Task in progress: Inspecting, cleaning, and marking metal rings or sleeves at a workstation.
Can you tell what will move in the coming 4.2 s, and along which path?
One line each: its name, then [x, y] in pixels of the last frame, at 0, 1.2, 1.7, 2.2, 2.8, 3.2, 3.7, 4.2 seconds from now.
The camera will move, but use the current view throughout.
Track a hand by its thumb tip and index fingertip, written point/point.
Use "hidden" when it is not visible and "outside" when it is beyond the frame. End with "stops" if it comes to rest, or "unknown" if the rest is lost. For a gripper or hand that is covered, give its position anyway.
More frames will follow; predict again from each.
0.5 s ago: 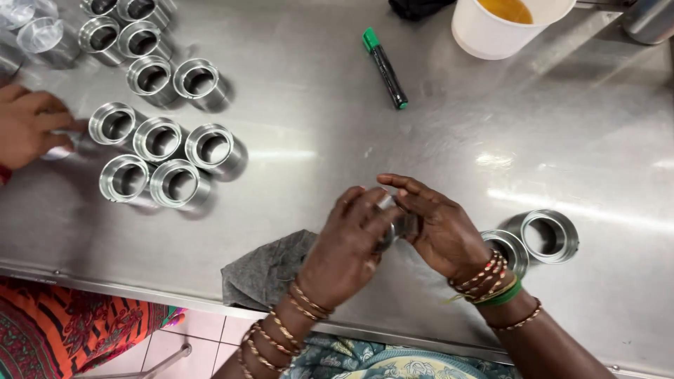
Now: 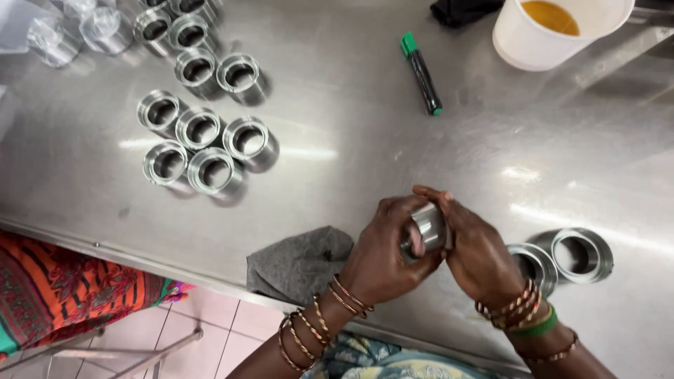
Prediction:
shiny metal ring: [424, 231] [276, 87] [276, 87] [276, 87] [225, 67] [147, 57] [129, 63] hidden
shiny metal ring: [529, 270] [418, 227] [448, 239] [354, 121] [279, 84] [206, 61] [190, 62] [197, 65]
small pink cloth: [417, 241] [453, 232] [435, 255] [515, 204] [500, 200] [470, 183] [372, 44] [372, 44]
grey rag: [298, 264] [298, 264] [298, 264] [298, 264] [298, 264] [298, 264] [298, 264] [467, 237]
shiny metal ring: [240, 77] [240, 77] [240, 77] [240, 77] [193, 58] [116, 57] [107, 68] [116, 68]
shiny metal ring: [197, 69] [197, 69] [197, 69] [197, 69] [148, 59] [63, 57] [45, 70] hidden
left hand: [443, 256]/[423, 201] [407, 260]/[409, 198] [456, 263]/[434, 206] [371, 145]/[347, 94] [303, 107]/[273, 61] [239, 87]/[208, 41] [222, 78]/[186, 35] [225, 83]/[190, 43]
right hand: [448, 200]/[415, 196] [468, 220]/[443, 203] [472, 205]/[434, 201] [548, 188]/[533, 164] [524, 175]/[513, 164] [480, 155]/[475, 147] [317, 208]/[307, 173] [442, 241]/[436, 205]

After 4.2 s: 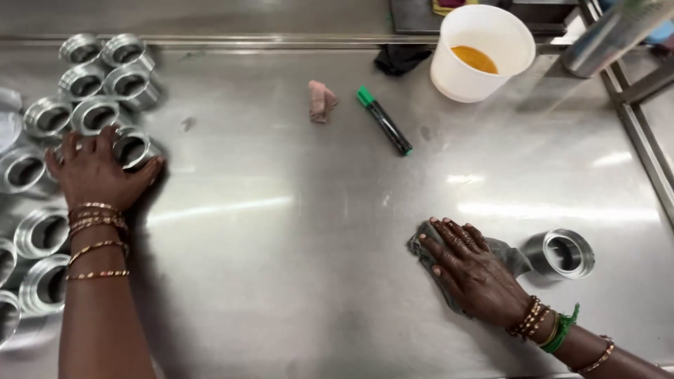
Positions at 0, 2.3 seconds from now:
left hand: [164, 160]/[115, 125] [375, 211]/[358, 169]
right hand: [430, 270]/[415, 236] outside

